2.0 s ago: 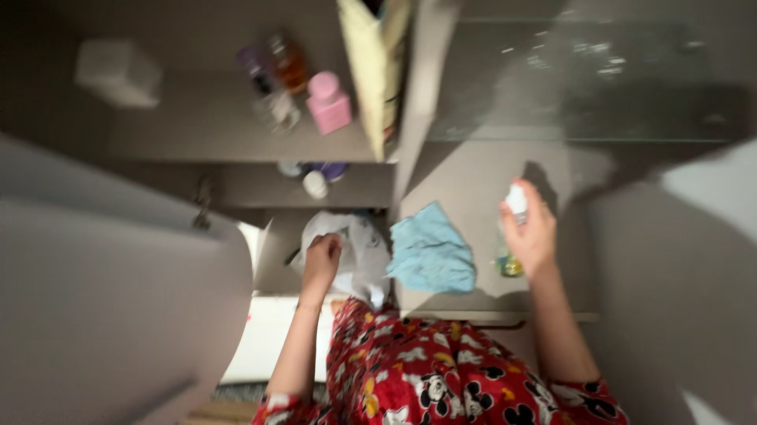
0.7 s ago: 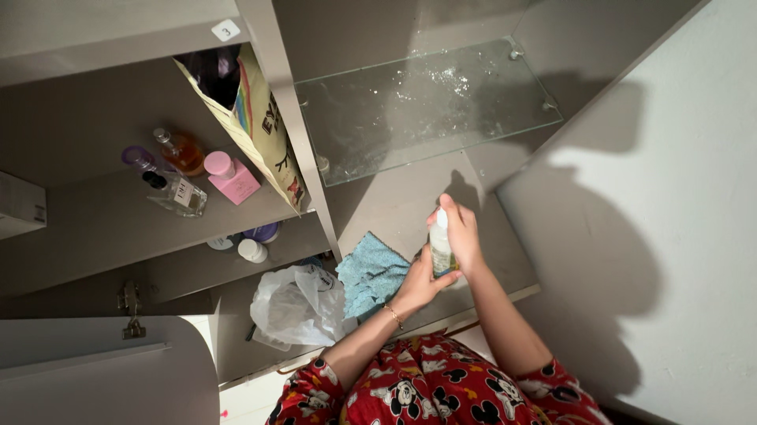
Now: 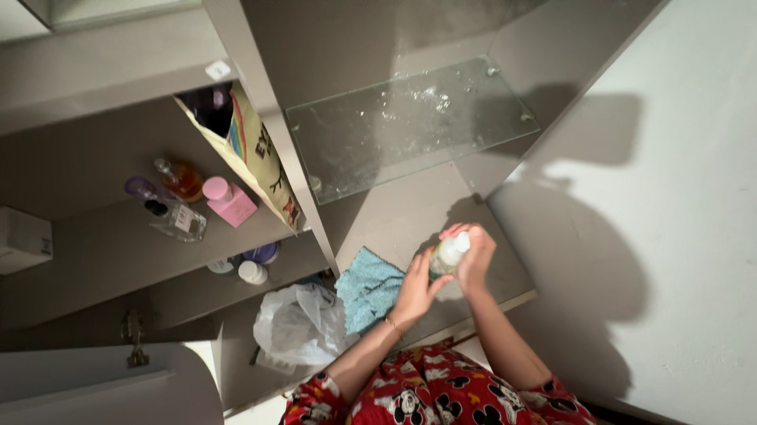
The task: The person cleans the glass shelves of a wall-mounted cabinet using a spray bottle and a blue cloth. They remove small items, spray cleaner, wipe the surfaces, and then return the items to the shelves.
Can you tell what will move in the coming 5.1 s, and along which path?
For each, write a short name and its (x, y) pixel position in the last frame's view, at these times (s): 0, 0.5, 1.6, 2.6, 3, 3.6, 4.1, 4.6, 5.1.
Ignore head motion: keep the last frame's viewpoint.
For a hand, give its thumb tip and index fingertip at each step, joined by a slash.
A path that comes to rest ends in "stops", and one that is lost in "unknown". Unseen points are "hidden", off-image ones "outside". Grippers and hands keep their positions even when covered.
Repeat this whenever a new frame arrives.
clear spray bottle with white nozzle: (448, 254) (507, 160) (499, 207) (482, 318) (490, 336) (431, 280) (434, 294) (419, 304) (405, 313)
light blue cleaning cloth: (369, 289) (369, 289) (380, 286) (383, 321) (374, 344) (359, 327) (359, 298) (417, 253) (454, 292)
left hand: (455, 277)/(433, 244) (504, 209)/(471, 162) (401, 321)/(393, 283) (375, 335)/(389, 325) (367, 335)/(371, 318) (357, 323)/(358, 310) (346, 287)/(350, 273) (451, 275)/(455, 244) (425, 331)/(409, 293)
right hand: (477, 225)/(456, 237) (582, 76)/(533, 113) (510, 125)/(490, 156) (469, 253)/(465, 274) (489, 275)/(479, 297) (438, 224)/(427, 245) (450, 256)/(437, 270) (448, 263)/(465, 243) (432, 304)/(429, 292)

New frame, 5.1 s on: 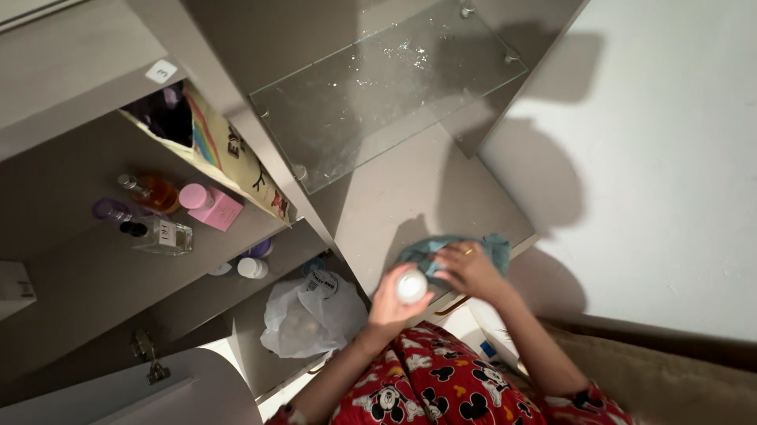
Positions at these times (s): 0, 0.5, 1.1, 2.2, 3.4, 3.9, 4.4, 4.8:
clear spray bottle with white nozzle: (410, 288) (384, 322) (408, 304) (411, 343) (401, 259) (402, 251) (414, 247) (411, 244)
light blue cleaning cloth: (455, 257) (447, 187) (420, 168) (430, 280) (437, 150) (474, 193) (437, 165) (435, 207)
left hand: (433, 302)/(411, 267) (407, 328)/(382, 300) (427, 311)/(403, 283) (428, 357)/(410, 317) (421, 266)/(390, 243) (423, 256)/(390, 235) (434, 253)/(403, 229) (430, 252)/(402, 228)
right hand: (435, 274)/(431, 262) (425, 190)/(425, 168) (407, 174)/(407, 165) (408, 318)/(390, 299) (405, 147)/(414, 125) (449, 203)/(459, 182) (408, 170)/(408, 146) (415, 230)/(411, 212)

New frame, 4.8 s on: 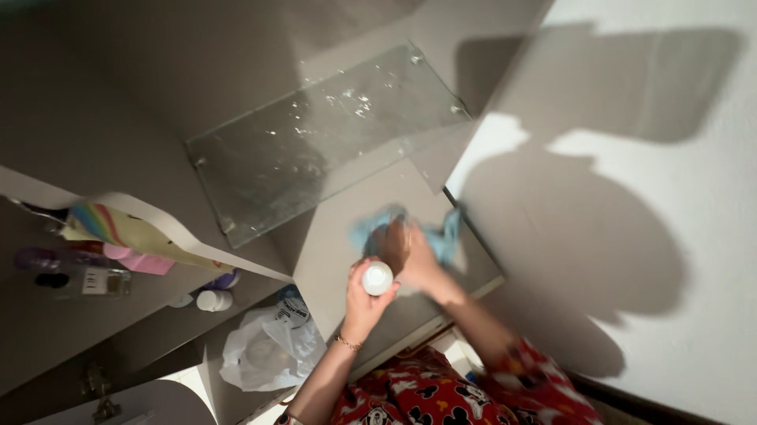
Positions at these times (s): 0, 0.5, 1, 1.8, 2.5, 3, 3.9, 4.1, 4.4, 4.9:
clear spray bottle with white nozzle: (376, 279) (329, 377) (277, 424) (292, 418) (316, 384) (325, 383) (348, 379) (355, 361) (350, 329) (358, 309)
light blue cleaning cloth: (408, 236) (454, 235) (356, 324) (468, 253) (446, 305) (468, 284) (396, 205) (343, 231) (383, 180) (437, 138)
left hand: (396, 287)/(366, 262) (352, 392)/(324, 355) outside/(275, 401) outside/(292, 395) (330, 401)/(319, 362) (338, 402)/(330, 362) (370, 393)/(344, 357) (376, 371)/(347, 341) (375, 334)/(340, 310) (379, 313)/(346, 290)
right hand: (386, 259)/(384, 240) (419, 231)/(428, 208) (348, 339)/(346, 325) (461, 271)/(471, 253) (433, 309)/(447, 307) (479, 280)/(476, 270) (359, 200)/(370, 178) (305, 244)/(300, 227) (373, 185)/(368, 171) (417, 148)/(431, 120)

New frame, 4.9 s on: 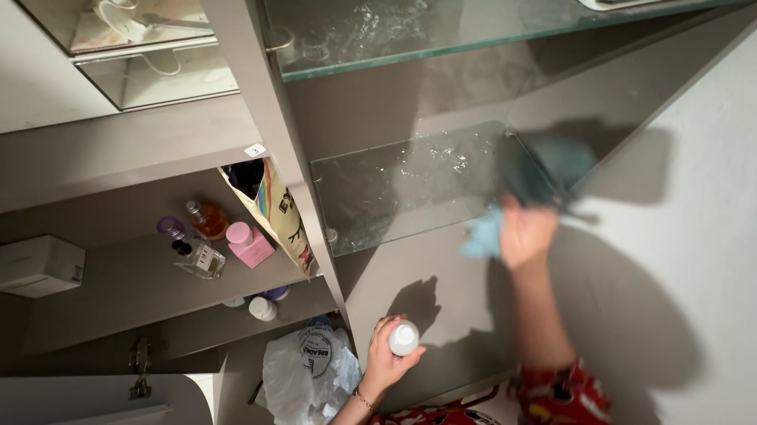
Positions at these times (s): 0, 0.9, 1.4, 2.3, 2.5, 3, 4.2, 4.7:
clear spray bottle with white nozzle: (403, 339) (402, 335) (403, 338) (406, 357) (409, 357) (405, 362) (409, 365) (413, 363)
light blue cleaning cloth: (520, 195) (388, 205) (416, 239) (427, 168) (358, 201) (496, 229) (464, 191) (484, 170)
left hand: (423, 348)/(396, 317) (420, 345)/(395, 315) (421, 350)/(398, 317) (425, 373)/(404, 333) (426, 375)/(406, 336) (425, 377)/(403, 338) (425, 382)/(407, 343) (428, 381)/(409, 342)
right hand: (502, 199)/(516, 179) (315, 204)/(316, 167) (405, 241)/(390, 225) (402, 158)/(410, 135) (354, 213)/(353, 204) (525, 183)/(513, 168) (451, 212)/(449, 189) (471, 153)/(467, 145)

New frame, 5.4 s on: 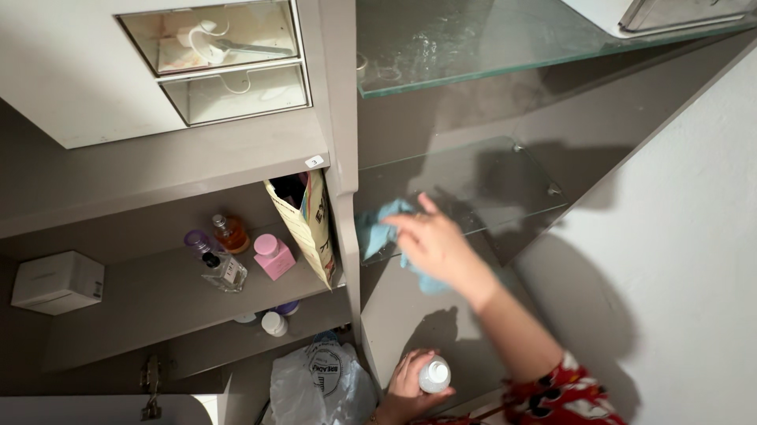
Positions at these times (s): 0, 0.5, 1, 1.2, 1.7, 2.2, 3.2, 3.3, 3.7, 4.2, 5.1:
clear spray bottle with white nozzle: (434, 375) (433, 373) (435, 373) (436, 371) (440, 369) (433, 369) (434, 362) stops
light blue cleaning cloth: (393, 236) (384, 245) (517, 166) (524, 181) (477, 225) (462, 196) (428, 209) (445, 193) (435, 209) (462, 263) (496, 269)
left hand: (449, 394)/(430, 355) (451, 389)/(430, 351) (452, 392)/(432, 351) (454, 389)/(432, 350) (457, 386)/(437, 347) (449, 385)/(430, 346) (451, 376)/(429, 339) stops
right hand: (405, 231)/(388, 221) (378, 248)/(359, 223) (515, 183)/(518, 156) (473, 159)/(483, 147) (415, 240)/(400, 218) (501, 174)/(490, 164) (456, 179)/(452, 169) (469, 176)/(466, 165) (452, 190)/(451, 182) (487, 245)/(483, 230) (520, 242)/(512, 231)

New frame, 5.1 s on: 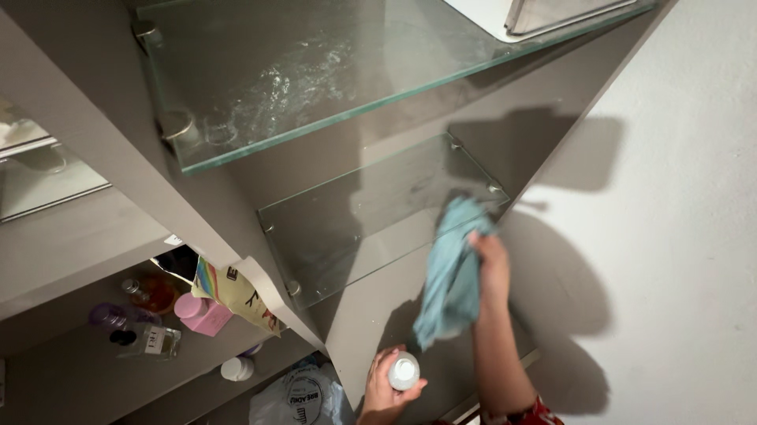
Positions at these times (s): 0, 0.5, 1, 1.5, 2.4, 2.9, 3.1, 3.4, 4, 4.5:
clear spray bottle with white nozzle: (403, 372) (403, 368) (403, 369) (409, 366) (408, 359) (411, 364) (405, 363) (403, 365) (395, 373) (388, 375)
light blue cleaning cloth: (452, 269) (438, 203) (439, 216) (412, 225) (371, 211) (401, 228) (371, 207) (317, 242) (343, 295) (332, 290)
left hand: (422, 381)/(393, 350) (423, 379)/(395, 348) (423, 380)/(394, 348) (431, 374)/(400, 343) (427, 368)/(398, 338) (431, 372)/(401, 342) (427, 375)/(396, 345) (424, 377)/(392, 347) (414, 382)/(384, 351) (409, 383)/(378, 355)
right hand: (470, 238)/(462, 227) (462, 183)/(463, 170) (454, 205)/(457, 186) (428, 205)/(428, 191) (375, 201)/(372, 187) (411, 212)/(410, 199) (377, 195)/(378, 178) (321, 224)/(313, 206) (350, 280)/(344, 261) (342, 274)/(335, 256)

